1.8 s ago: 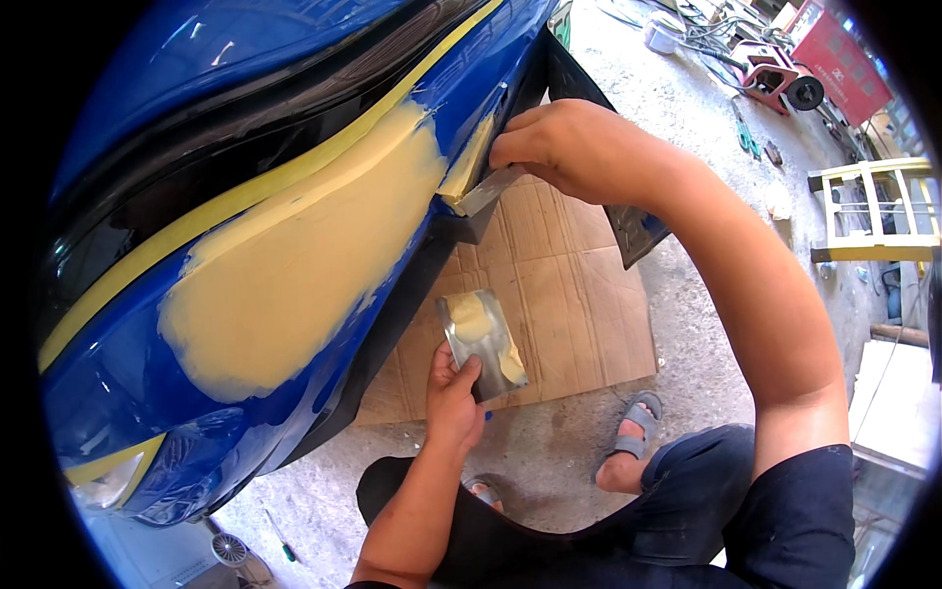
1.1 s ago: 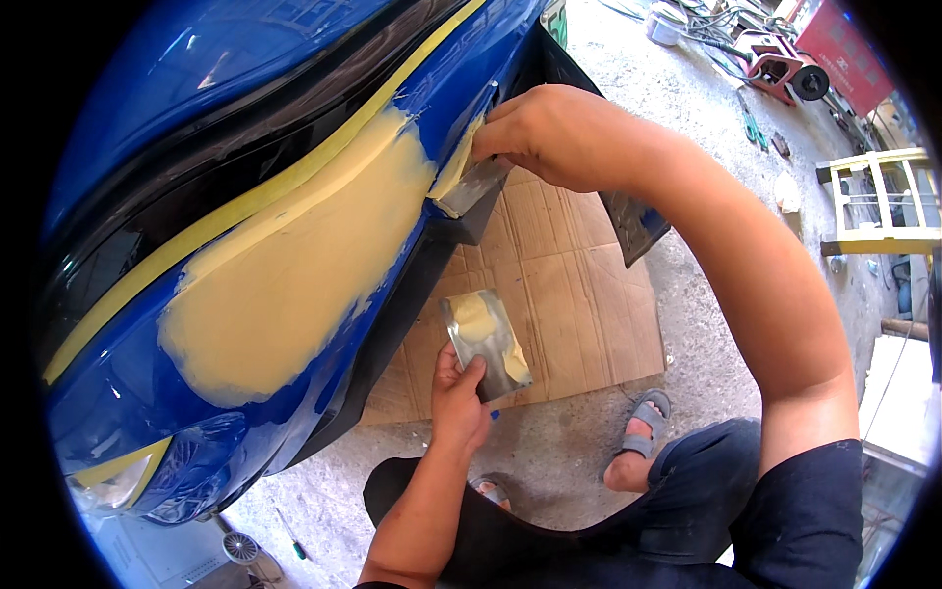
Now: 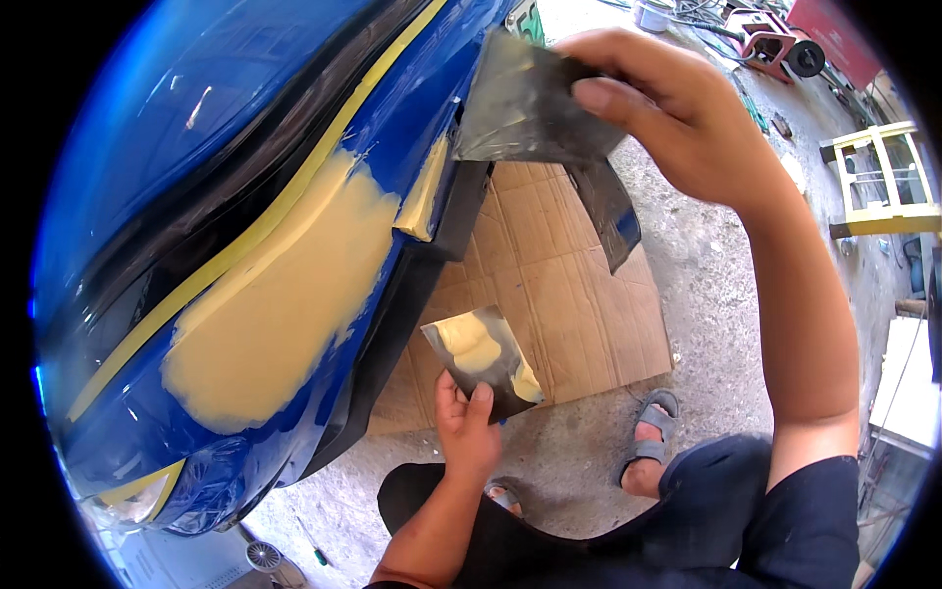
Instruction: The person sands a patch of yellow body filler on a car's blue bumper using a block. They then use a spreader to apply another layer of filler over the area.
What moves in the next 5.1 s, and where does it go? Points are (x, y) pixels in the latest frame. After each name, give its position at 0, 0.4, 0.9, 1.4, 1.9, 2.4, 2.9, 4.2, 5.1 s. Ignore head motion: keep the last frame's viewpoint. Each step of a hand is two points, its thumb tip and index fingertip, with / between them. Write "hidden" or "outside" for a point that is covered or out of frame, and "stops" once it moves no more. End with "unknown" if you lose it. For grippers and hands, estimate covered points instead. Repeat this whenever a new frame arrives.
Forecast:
metal spreader blade: (533, 106) (712, 266) (592, 397) (626, 353) (568, 391) (512, 419) (507, 202) (450, 157) (446, 193)
metal palette with yellow filler: (484, 361) (481, 363) (448, 394) outside (407, 508) (426, 426) (438, 417) (479, 387) (478, 398)
left hand: (487, 388)/(464, 354) (486, 404)/(454, 352) (478, 439)/(418, 398) outside (480, 539)/(403, 528) (498, 483)/(443, 452) (474, 475)/(434, 444) (502, 438)/(468, 408) (501, 448)/(465, 415)
right hand: (589, 88)/(561, 56) (761, 254)/(658, 232) (666, 458)/(570, 377) (673, 372)/(584, 344) (648, 373)/(617, 379) (603, 429)/(538, 415) (602, 201)/(560, 167) (471, 121)/(444, 119) (470, 148)/(443, 152)

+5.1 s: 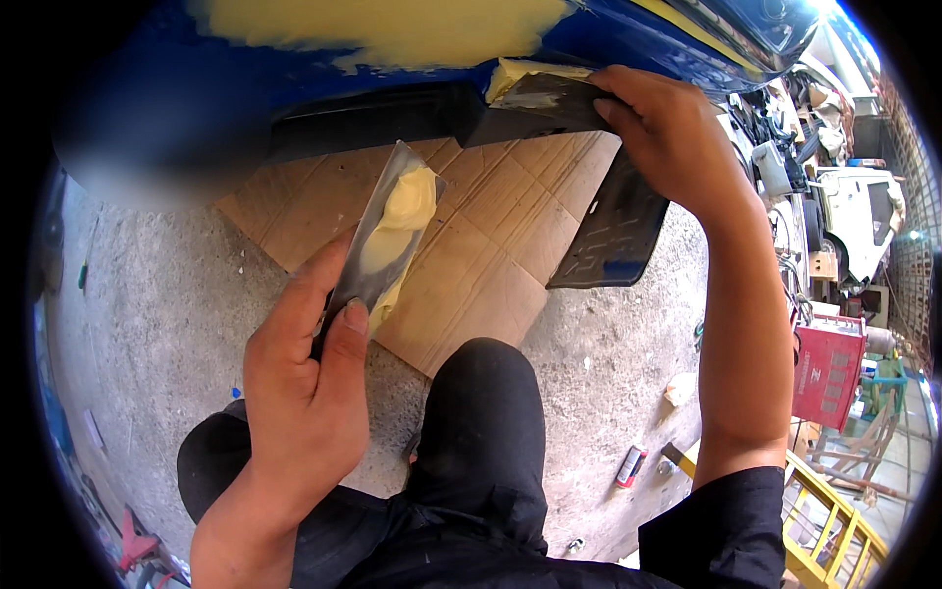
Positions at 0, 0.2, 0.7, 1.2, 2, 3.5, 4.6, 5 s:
metal spreader blade: (556, 97) (559, 95) (560, 96) (564, 175) (488, 221) (569, 103) (554, 96) (553, 98)
left hand: (350, 313)/(351, 246) (349, 314)/(349, 248) (351, 318)/(353, 250) (365, 304)/(364, 229) (379, 308)/(394, 228) (363, 322)/(375, 254) stops
right hand: (614, 103)/(597, 80) (610, 97)/(599, 75) (607, 99)/(598, 80) (632, 224)/(628, 186) (528, 308)/(521, 239) (615, 114)/(608, 88) (575, 110)/(588, 96) (573, 113)/(593, 99)

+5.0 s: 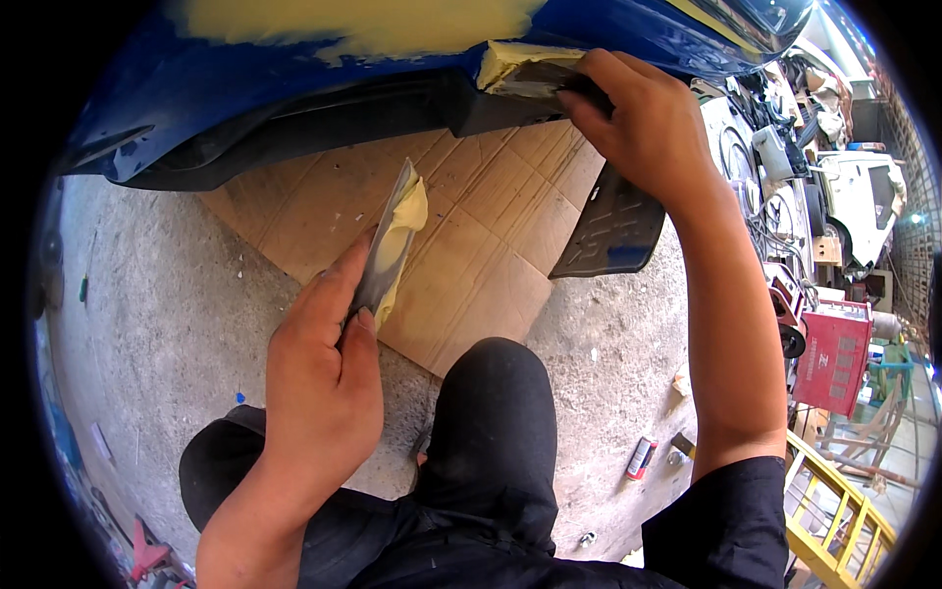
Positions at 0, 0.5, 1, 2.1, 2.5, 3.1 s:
left hand: (358, 324)/(367, 254) (364, 324)/(371, 255) (362, 324)/(373, 256) (365, 307)/(365, 226) stops
right hand: (569, 96)/(589, 80) (571, 90)/(593, 77) (554, 95)/(579, 81) (576, 97)/(571, 88) (576, 83)/(589, 79) (590, 76)/(607, 69)

